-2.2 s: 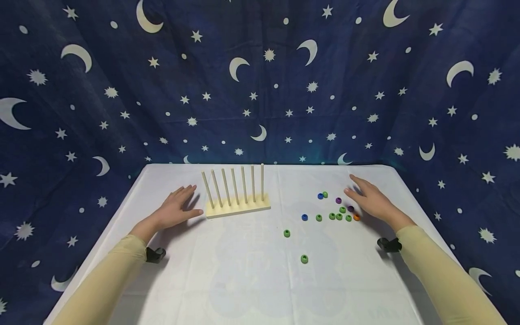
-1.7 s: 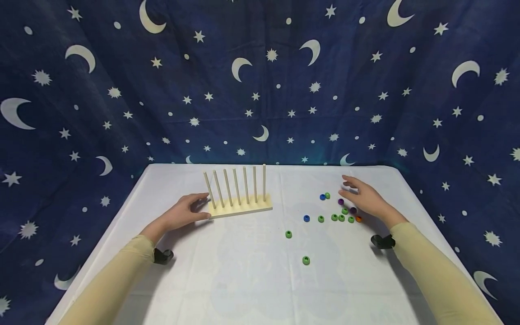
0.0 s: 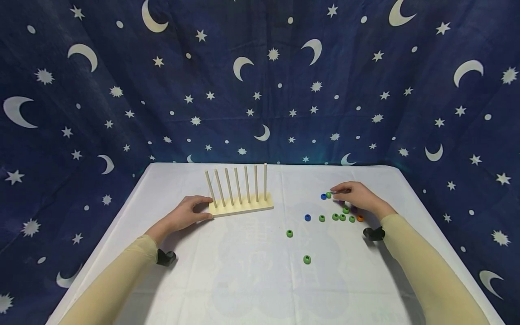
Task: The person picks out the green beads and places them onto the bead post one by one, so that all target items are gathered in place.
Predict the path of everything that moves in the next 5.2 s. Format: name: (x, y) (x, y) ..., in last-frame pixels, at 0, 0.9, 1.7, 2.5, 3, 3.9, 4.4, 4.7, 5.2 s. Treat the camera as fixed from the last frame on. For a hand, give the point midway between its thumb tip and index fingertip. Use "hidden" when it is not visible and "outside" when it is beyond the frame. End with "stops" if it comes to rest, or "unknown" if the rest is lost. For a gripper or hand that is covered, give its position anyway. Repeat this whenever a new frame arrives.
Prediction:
green bead: (328, 195) (328, 196) (329, 197) (328, 196) (329, 195) (328, 196) (328, 195) (329, 195) (317, 179)
right hand: (335, 194) (332, 196) (331, 197) (333, 197) (333, 196) (330, 197) (330, 196) (331, 195) (319, 180)

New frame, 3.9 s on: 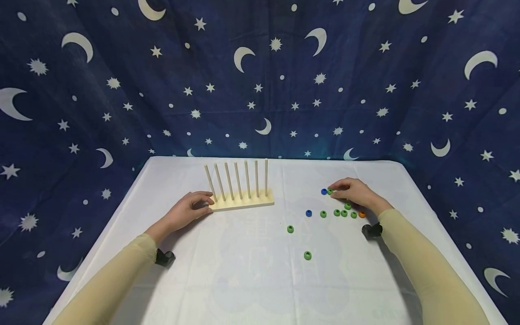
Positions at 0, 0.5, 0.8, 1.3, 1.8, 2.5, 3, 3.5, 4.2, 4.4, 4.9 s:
green bead: (330, 191) (331, 191) (331, 191) (320, 175) (291, 156) (245, 155) (221, 157) (207, 161) (205, 162) (205, 164) (215, 200)
right hand: (332, 193) (332, 192) (333, 191) (322, 175) (294, 158) (247, 157) (222, 160) (208, 163) stops

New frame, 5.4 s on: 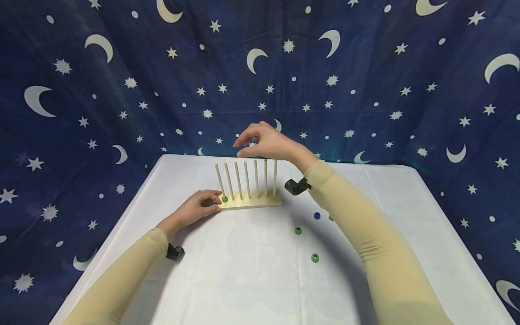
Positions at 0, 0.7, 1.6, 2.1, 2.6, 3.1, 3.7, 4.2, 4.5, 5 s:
right hand: (238, 151) (295, 161) (311, 222) (319, 251) (319, 260) stops

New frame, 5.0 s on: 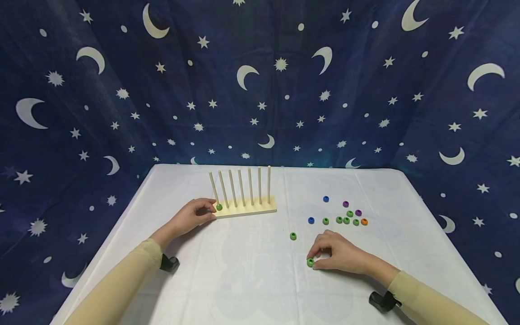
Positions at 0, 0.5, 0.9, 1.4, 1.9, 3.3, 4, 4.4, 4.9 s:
green bead: (310, 263) (310, 264) (310, 263) (302, 251) (290, 215) (244, 169) (224, 166) (214, 166) (208, 168)
right hand: (312, 264) (312, 266) (312, 267) (305, 253) (293, 217) (246, 171) (224, 167) (214, 168) (208, 170)

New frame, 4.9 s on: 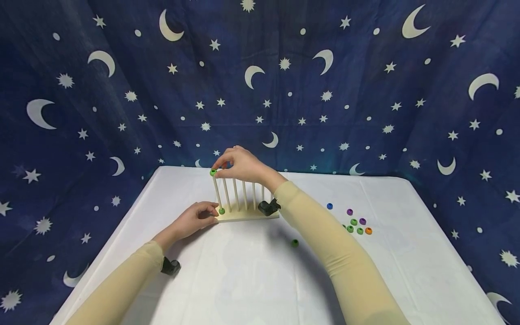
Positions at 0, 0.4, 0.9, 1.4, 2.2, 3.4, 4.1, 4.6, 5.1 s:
green bead: (213, 172) (214, 174) (213, 179) (221, 208) stops
right hand: (215, 174) (215, 175) (215, 177) (217, 176) (237, 165) (294, 186) (301, 223) (301, 239) (300, 241)

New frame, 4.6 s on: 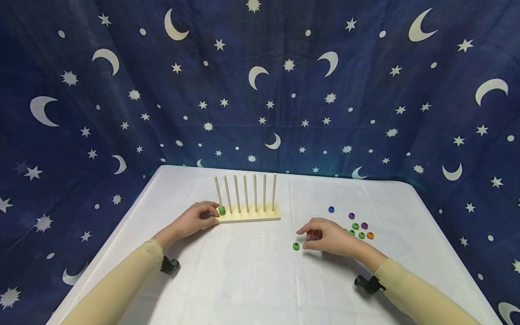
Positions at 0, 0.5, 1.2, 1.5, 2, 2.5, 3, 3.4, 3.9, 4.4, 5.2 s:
green bead: (296, 246) (296, 246) (296, 246) (296, 246) (297, 244) (296, 249) (296, 252) (296, 251) (296, 252) (296, 251) (296, 223)
right hand: (302, 242) (301, 244) (300, 246) (300, 247) (299, 248) (299, 253) (296, 255) (297, 255) (298, 255) (298, 255) (297, 226)

